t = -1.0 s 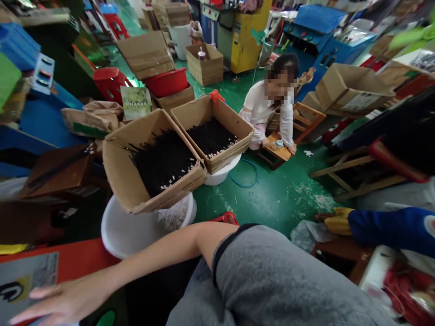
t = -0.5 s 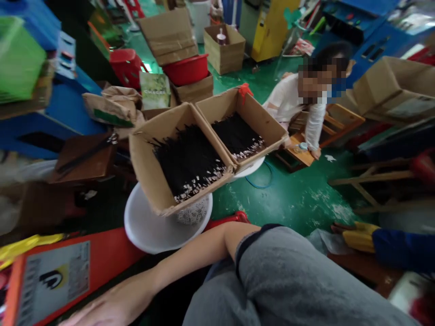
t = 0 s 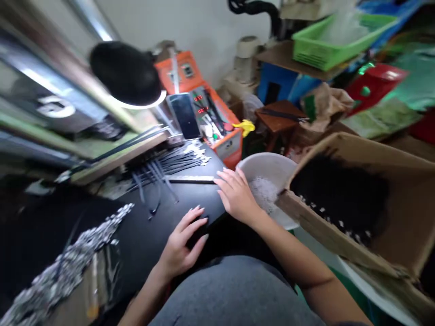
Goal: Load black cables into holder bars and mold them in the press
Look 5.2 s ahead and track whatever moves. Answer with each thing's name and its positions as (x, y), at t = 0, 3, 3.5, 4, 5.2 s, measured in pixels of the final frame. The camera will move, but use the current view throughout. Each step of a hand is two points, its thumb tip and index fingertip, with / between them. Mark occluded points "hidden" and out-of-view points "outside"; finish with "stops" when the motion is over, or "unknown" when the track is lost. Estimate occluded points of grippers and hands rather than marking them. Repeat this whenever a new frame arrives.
metal holder bar: (192, 179) (192, 179) (192, 179) (192, 179) (181, 194)

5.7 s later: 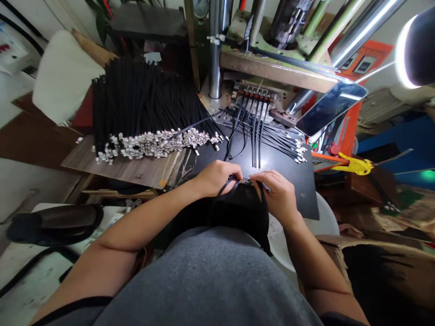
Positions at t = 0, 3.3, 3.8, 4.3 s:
metal holder bar: (243, 181) hidden hidden (227, 182)
small bunch of black cables: (263, 210) hidden hidden (242, 210)

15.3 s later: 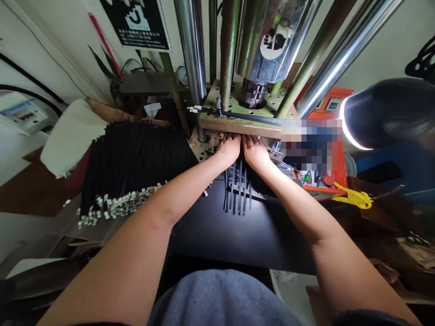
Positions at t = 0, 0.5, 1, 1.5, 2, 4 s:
metal holder bar: (258, 199) (258, 199) (258, 199) (258, 199) (225, 239) (234, 242)
left hand: (237, 143)/(240, 138) (182, 270)/(186, 274) (179, 249)/(180, 254) (194, 241)/(203, 238) (198, 202)/(209, 199) (204, 243)/(209, 244)

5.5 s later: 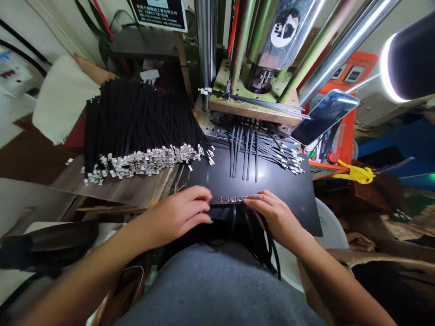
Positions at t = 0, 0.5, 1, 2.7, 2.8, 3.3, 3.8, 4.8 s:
metal holder bar: hidden hidden hidden (246, 112) (246, 112) (246, 112) (249, 112) (269, 176)
small bunch of black cables: (244, 153) (244, 153) (244, 153) (244, 153) (244, 153) (244, 153) (242, 151) (265, 138)
small bunch of black cables: (262, 234) (257, 230) (245, 222) (240, 224) (240, 224) (239, 222) (238, 215) (238, 215)
right hand: (256, 206)/(245, 205) (258, 203)/(253, 207) (259, 201)/(254, 197) (262, 202)/(251, 192) (259, 202)/(246, 191) (264, 202)/(252, 193) (270, 90)/(268, 82) (285, 149)/(277, 135)

